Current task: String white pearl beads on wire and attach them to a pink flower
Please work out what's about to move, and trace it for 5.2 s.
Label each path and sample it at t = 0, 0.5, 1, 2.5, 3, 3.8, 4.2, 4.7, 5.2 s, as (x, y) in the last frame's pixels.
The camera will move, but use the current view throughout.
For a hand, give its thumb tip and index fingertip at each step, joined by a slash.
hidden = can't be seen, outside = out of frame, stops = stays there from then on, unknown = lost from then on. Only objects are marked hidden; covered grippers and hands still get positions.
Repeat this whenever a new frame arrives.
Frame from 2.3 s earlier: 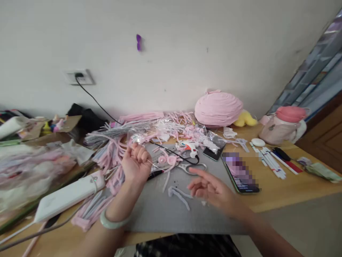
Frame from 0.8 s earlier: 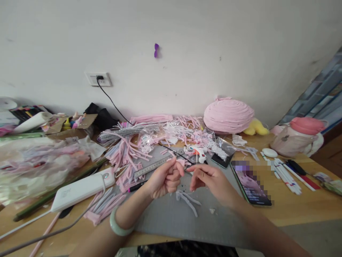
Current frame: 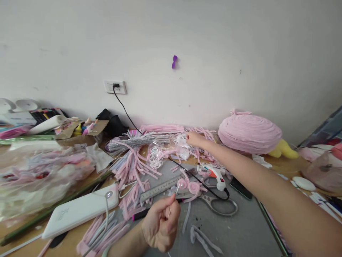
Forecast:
thin metal wire: (176, 193) (178, 192) (179, 193) (178, 191) (177, 191) (188, 213) (197, 207) stops
left hand: (174, 197)/(163, 228) (174, 196)/(167, 231) (176, 197)/(169, 233) (177, 195)/(174, 227) (176, 195)/(173, 225) (191, 206)/(197, 220) (198, 209)/(197, 217) (197, 209)/(196, 221) (196, 210)/(198, 222)
right hand: (182, 141)/(182, 138) (185, 138)/(181, 137) (189, 149)/(188, 146) (178, 151)/(179, 149) (177, 138)/(176, 138) (205, 189)/(204, 188) (202, 197)/(201, 202) (200, 200)/(197, 202) (199, 200)/(197, 202)

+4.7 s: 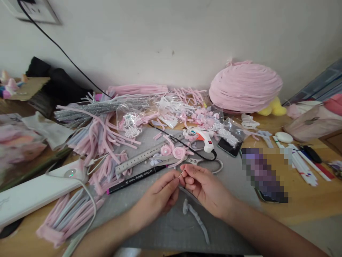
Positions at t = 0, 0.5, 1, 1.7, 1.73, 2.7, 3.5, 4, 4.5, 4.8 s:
handful of white pearl beads: hidden hidden hidden (191, 174) (192, 174) hidden (184, 175) stops
right hand: (185, 168)/(182, 170) (185, 167)/(182, 169) (183, 172)/(181, 174) (188, 170)/(184, 164) (188, 170)/(185, 163) (188, 161)/(188, 165) (185, 167)/(180, 171) (185, 167)/(182, 173) (185, 167)/(182, 173) (181, 171)/(179, 175)

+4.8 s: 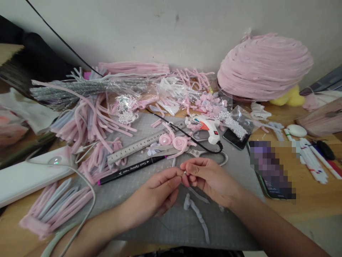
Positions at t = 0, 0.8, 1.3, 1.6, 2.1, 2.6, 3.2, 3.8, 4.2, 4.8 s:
handful of white pearl beads: (185, 171) (194, 169) (185, 169) (184, 170) (184, 171) (184, 172) (184, 173) (188, 171) (195, 169) (189, 168)
right hand: (183, 166)/(180, 170) (191, 159)/(185, 155) (189, 161)/(188, 165) (188, 164)/(183, 167) (186, 164)/(181, 167) (187, 163)/(182, 169) (188, 163)/(182, 170) (190, 158)/(181, 164) (190, 159)/(188, 155) (190, 162)/(189, 170)

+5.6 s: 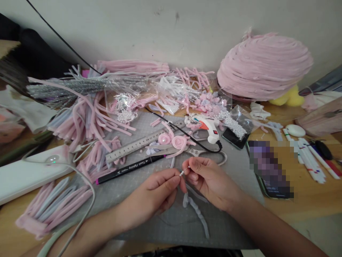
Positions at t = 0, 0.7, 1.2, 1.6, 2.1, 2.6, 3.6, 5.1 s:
handful of white pearl beads: (188, 167) (187, 167) (187, 167) (187, 167) (187, 166) (183, 170) (183, 171) (184, 173)
right hand: (188, 159)/(185, 167) (187, 158)/(185, 169) (187, 158)/(185, 167) (187, 158)/(184, 165) (187, 159)/(183, 164) (188, 159)/(183, 159) (186, 161)/(181, 161) (183, 164)/(178, 165)

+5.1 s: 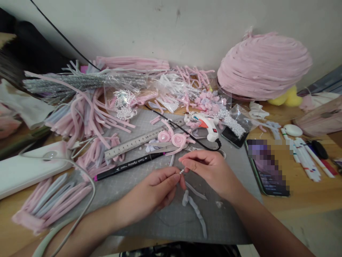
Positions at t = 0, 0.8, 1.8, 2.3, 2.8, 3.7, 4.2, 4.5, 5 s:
handful of white pearl beads: (183, 170) (188, 165) stops
right hand: (183, 161)/(178, 162) (190, 165)/(182, 150) (189, 159)/(188, 150) (189, 162)/(187, 152) (188, 162)/(188, 153) (188, 162)/(189, 153) (188, 162)/(190, 155) stops

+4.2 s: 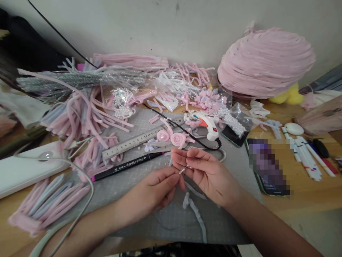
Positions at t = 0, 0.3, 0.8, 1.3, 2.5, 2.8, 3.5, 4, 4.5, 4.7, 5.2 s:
right hand: (188, 162)/(189, 155) (188, 162)/(190, 154) (187, 162)/(191, 155) (190, 157)/(187, 147) (189, 163)/(187, 151) (188, 162)/(188, 153) (186, 163)/(183, 155) (186, 163)/(183, 156) (187, 163)/(184, 155) (188, 162)/(184, 156) (187, 164)/(179, 160)

